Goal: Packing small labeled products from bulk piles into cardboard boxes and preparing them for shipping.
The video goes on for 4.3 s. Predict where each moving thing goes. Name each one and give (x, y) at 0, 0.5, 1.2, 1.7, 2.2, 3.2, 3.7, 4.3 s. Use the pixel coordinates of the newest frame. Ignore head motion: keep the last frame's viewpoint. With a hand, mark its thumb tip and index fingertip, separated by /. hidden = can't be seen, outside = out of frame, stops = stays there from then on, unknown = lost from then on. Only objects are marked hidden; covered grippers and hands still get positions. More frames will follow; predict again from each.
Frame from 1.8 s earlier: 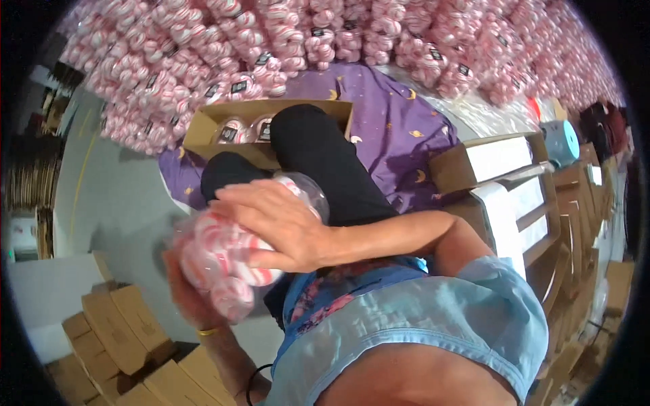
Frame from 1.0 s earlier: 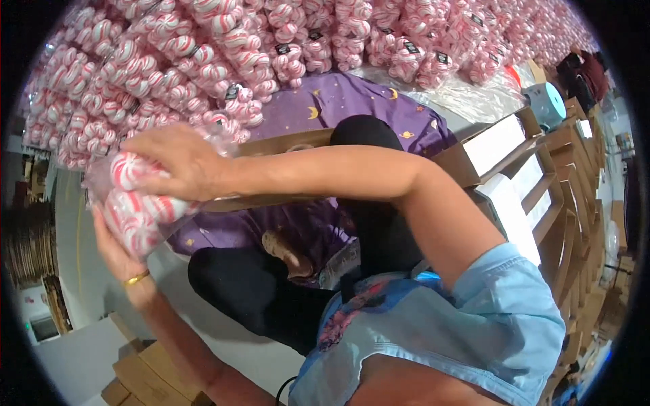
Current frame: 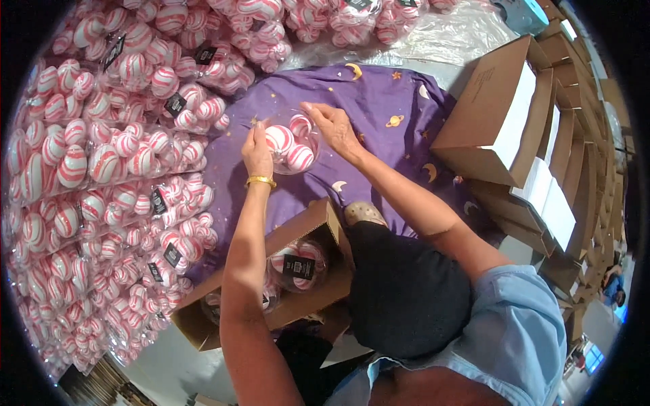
clear tube of red-and-white striped ornaments: (287, 143) (290, 146) (313, 139) (114, 256) (263, 349) (280, 359) (262, 360) (264, 349)
left hand: (258, 125)/(265, 121) (259, 121)/(271, 120) (267, 128)/(284, 138) (81, 327)/(62, 288) (265, 379)/(266, 374) (275, 371)/(271, 361) (272, 370)/(260, 367) (274, 361)/(261, 357)
right hand: (310, 107)/(304, 108) (299, 112)/(304, 108) (322, 134)/(315, 139) (142, 193)/(134, 181) (259, 346)/(261, 345) (272, 360)/(265, 346) (271, 357)/(250, 347) (264, 349)/(252, 337)

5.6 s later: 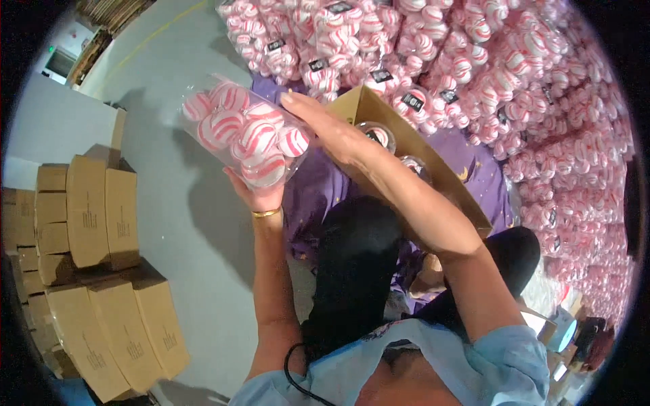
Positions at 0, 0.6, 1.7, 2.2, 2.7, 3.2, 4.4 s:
clear tube of red-and-white striped ornaments: (247, 133) (326, 112) (546, 244) (476, 193) (460, 291) (534, 226) (514, 254)
left hand: (222, 170)/(248, 136) (220, 201)/(245, 148) (485, 122)/(501, 101) (450, 89)/(440, 65) (475, 269)/(476, 252) (552, 202)/(550, 200) (498, 242)/(500, 233)
right hand: (286, 101)/(283, 108) (466, 149)/(409, 115) (561, 297)/(557, 272) (497, 201)/(475, 188) (472, 275)/(461, 274) (522, 230)/(516, 226) (519, 373)/(520, 371)

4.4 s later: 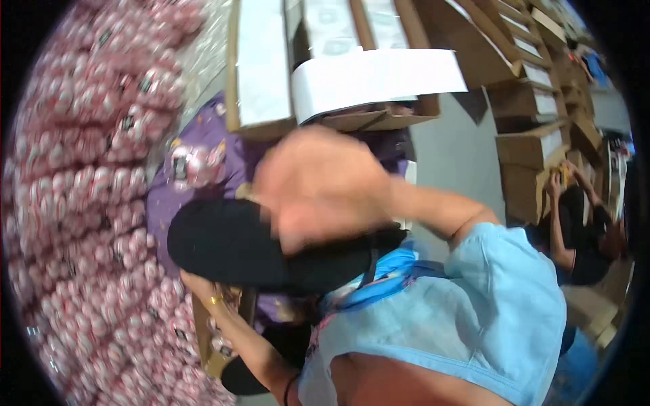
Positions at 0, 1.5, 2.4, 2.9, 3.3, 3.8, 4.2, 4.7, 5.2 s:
long open cardboard box of ornament tubes: (223, 325) (223, 325) (223, 325) (223, 325) (223, 319) (186, 306) (127, 88) (517, 134) (465, 193)
white paper liner sheet: (376, 79) (199, 275) (221, 305) (233, 311) (494, 210) stops
left hand: (196, 255)/(188, 243) (157, 316)/(153, 302) (223, 336)/(208, 342) (229, 352)/(228, 352) (195, 204)/(190, 201) (226, 155)/(221, 148) (280, 61)/(276, 53) outside (442, 125)/(438, 117)
right hand: (291, 223)/(286, 216) (200, 291)/(174, 270) (221, 300)/(206, 296) (236, 289)/(218, 290) (220, 279)/(211, 268) (168, 276)/(169, 275) unknown

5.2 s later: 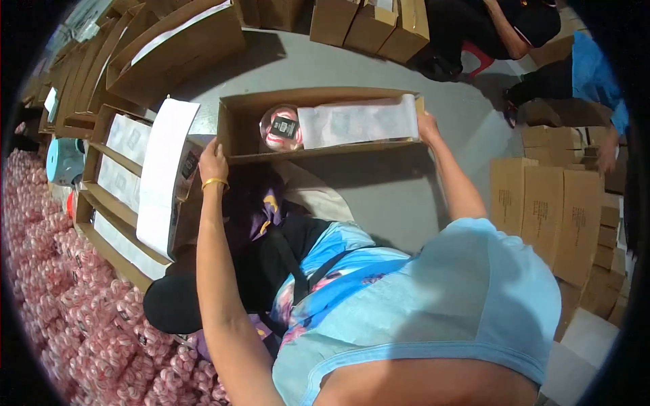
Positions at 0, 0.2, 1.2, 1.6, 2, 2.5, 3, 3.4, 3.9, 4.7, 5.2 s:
clear tube of red-and-white striped ornaments: (184, 331) (184, 331) (184, 331) (184, 331) (187, 319) (191, 318) (202, 318) (205, 344) (115, 282) (231, 115) (269, 95)
left hand: (219, 145)/(216, 140) (227, 169)/(220, 161) (249, 249)/(238, 232) (198, 351)/(188, 352) (189, 344)/(198, 341) (188, 336)/(191, 328) (195, 344)/(194, 334) (219, 370)/(212, 362) (136, 340)/(121, 331) (211, 104)/(196, 97) (254, 81)/(235, 81)
right hand: (412, 113)/(415, 110) (331, 146)/(332, 134) (313, 129)/(329, 124) (279, 113)/(279, 108) (184, 316)/(187, 304) (180, 307)/(183, 303) (195, 289)/(203, 284) (188, 316)/(190, 315) (128, 241)/(121, 211) (253, 113)/(253, 119) (259, 117)/(250, 113)

